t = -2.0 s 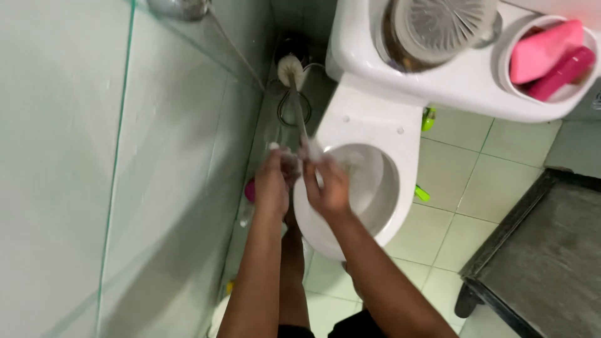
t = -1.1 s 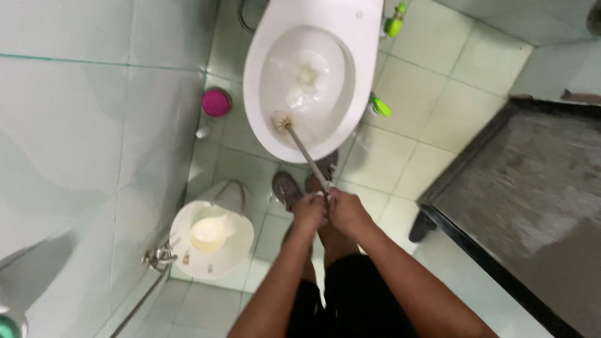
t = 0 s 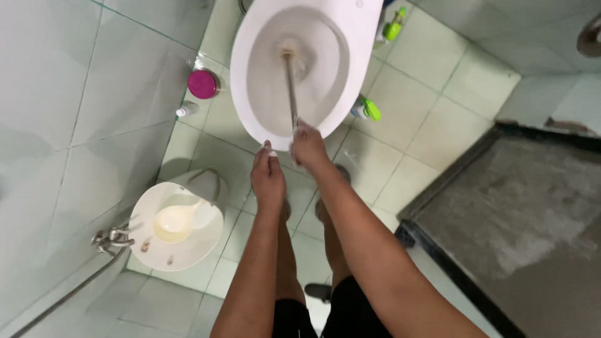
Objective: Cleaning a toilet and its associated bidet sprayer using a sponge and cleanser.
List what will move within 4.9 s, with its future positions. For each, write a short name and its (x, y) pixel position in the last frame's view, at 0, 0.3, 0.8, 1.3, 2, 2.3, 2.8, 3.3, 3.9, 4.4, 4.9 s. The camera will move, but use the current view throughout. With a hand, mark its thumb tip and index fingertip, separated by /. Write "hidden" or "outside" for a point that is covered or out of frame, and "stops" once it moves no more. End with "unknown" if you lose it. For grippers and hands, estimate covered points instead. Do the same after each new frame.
long-handled toilet brush: (291, 94) (268, 135) (259, 129) (262, 125) (278, 90) (273, 103) (284, 96) (297, 82) (327, 95) (339, 103) (330, 114)
left hand: (272, 158)/(270, 146) (270, 153)/(269, 141) (271, 154)/(270, 141) (267, 156)/(266, 143) (273, 120)/(269, 103) (289, 157)/(283, 141) (290, 130)/(281, 114) (315, 115)/(305, 100) (332, 95)/(328, 87) (336, 124)/(339, 112) (329, 131)/(334, 125)
right hand: (295, 132)/(293, 138) (290, 177)/(282, 168) (280, 161)/(271, 158) (279, 158)/(270, 153) (281, 91)/(275, 96) (285, 128)/(279, 120) (294, 104)/(287, 93) (309, 78)/(304, 86) (330, 71)/(314, 70) (329, 104)/(329, 98) (327, 108)/(328, 104)

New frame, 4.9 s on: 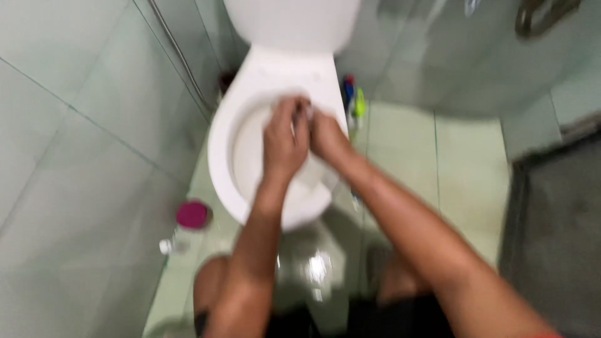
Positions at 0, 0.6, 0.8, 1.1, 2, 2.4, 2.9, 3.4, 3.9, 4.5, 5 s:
long-handled toilet brush: (302, 111) (319, 127) (329, 112) (307, 134) (283, 162) (270, 156) (283, 151) (273, 158) (317, 140) (328, 133) (333, 121)
left hand: (304, 113)/(306, 100) (316, 134)/(317, 116) (325, 125)/(326, 106) (304, 144)/(306, 126) (279, 167)/(281, 148) (269, 165)/(269, 147) (278, 161)/(279, 143) (273, 172)/(276, 158) (310, 151)/(312, 130) (327, 141)/(330, 129) (331, 128)/(335, 120)
right hand: (301, 121)/(300, 119) (309, 145)/(307, 142) (321, 139)/(319, 135) (309, 145)/(304, 136) (284, 173)/(281, 165) (277, 161)/(271, 151) (283, 156)/(279, 150) (278, 156)/(267, 138) (313, 146)/(305, 139) (317, 146)/(317, 144) (318, 148)/(316, 131)

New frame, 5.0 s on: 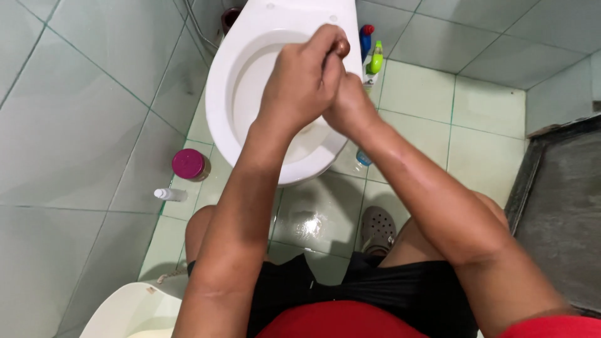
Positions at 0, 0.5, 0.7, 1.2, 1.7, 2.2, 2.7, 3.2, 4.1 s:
long-handled toilet brush: (341, 50) (325, 67) (314, 70) (321, 93) (297, 103) (304, 98) (303, 90) (285, 70) (322, 76)
left hand: (338, 51)/(345, 41) (325, 76)/(332, 63) (302, 57)/(309, 30) (309, 96)/(326, 53) (288, 104)/(307, 74) (294, 93)/(310, 56) (289, 88)/(306, 55) (275, 76)/(290, 49) (309, 75)/(321, 55)
right hand: (320, 86)/(320, 65) (309, 88)/(309, 81) (312, 86)/(316, 62) (296, 119)/(299, 118) (283, 121)/(286, 123) (274, 117)/(278, 116) (280, 114)/(282, 115) (272, 96)/(268, 90) (313, 83)/(311, 76)

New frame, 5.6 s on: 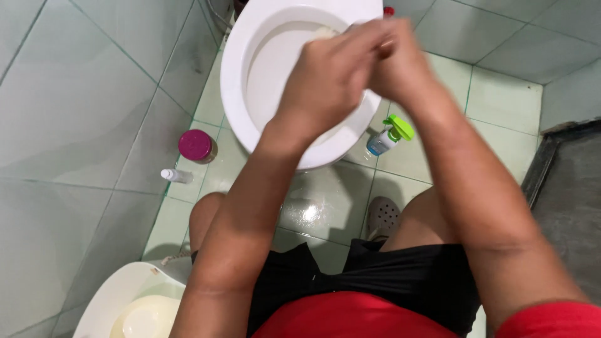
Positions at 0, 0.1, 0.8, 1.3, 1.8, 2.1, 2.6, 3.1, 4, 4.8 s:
long-handled toilet brush: (383, 47) (413, 33) (418, 33) (378, 51) (359, 85) (354, 63) (355, 63) (352, 53) (359, 59) (384, 43)
left hand: (369, 52)/(385, 21) (397, 43)/(415, 6) (405, 33)/(420, 19) (375, 55)/(383, 44) (353, 88)/(377, 62) (350, 60)/(358, 50) (361, 33)/(371, 30) (354, 51)/(361, 39) (354, 62)/(369, 36) (375, 47)/(392, 21)
right hand: (350, 58)/(356, 58) (364, 48)/(379, 44) (370, 55)/(378, 42) (322, 84)/(329, 69) (314, 103)/(316, 94) (307, 69)/(315, 59) (343, 70)/(344, 60) (314, 53)/(326, 51) (333, 79)/(336, 72) (347, 69)/(349, 57)

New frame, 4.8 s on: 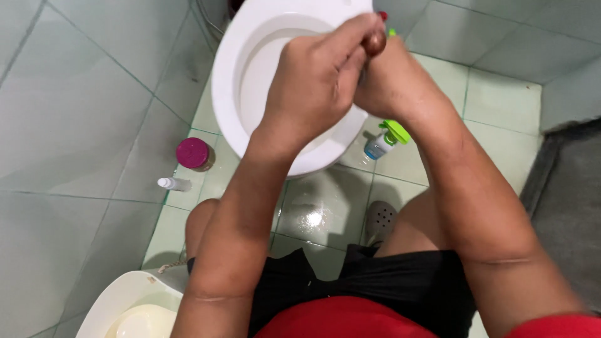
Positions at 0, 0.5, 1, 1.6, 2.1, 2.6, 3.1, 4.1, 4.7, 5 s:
long-handled toilet brush: (373, 45) (350, 36) (316, 37) (378, 44) (338, 40) (353, 62) (348, 67) (356, 42) (293, 60) (288, 38)
left hand: (363, 48)/(377, 22) (341, 40)/(351, 29) (313, 43)/(320, 34) (365, 47)/(377, 42) unknown
right hand: (339, 73)/(340, 61) (303, 72)/(315, 71) (293, 59)/(301, 58) (341, 68)/(348, 64) (289, 94)/(296, 68) (302, 94)/(300, 76) (318, 88)/(323, 73) (312, 80)/(315, 66) (292, 59)/(288, 40) (283, 31)/(279, 12)

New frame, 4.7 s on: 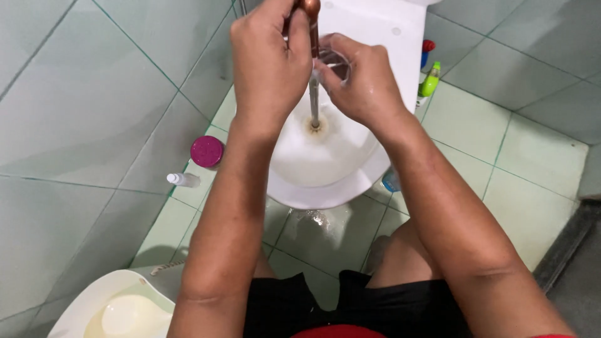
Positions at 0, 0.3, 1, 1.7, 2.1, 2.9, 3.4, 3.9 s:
long-handled toilet brush: (314, 70) (311, 47) outside hidden hidden outside hidden outside
left hand: (302, 3)/(309, 4) outside/(303, 6) outside unknown
right hand: (316, 68)/(316, 48) (311, 38)/(310, 18) outside unknown

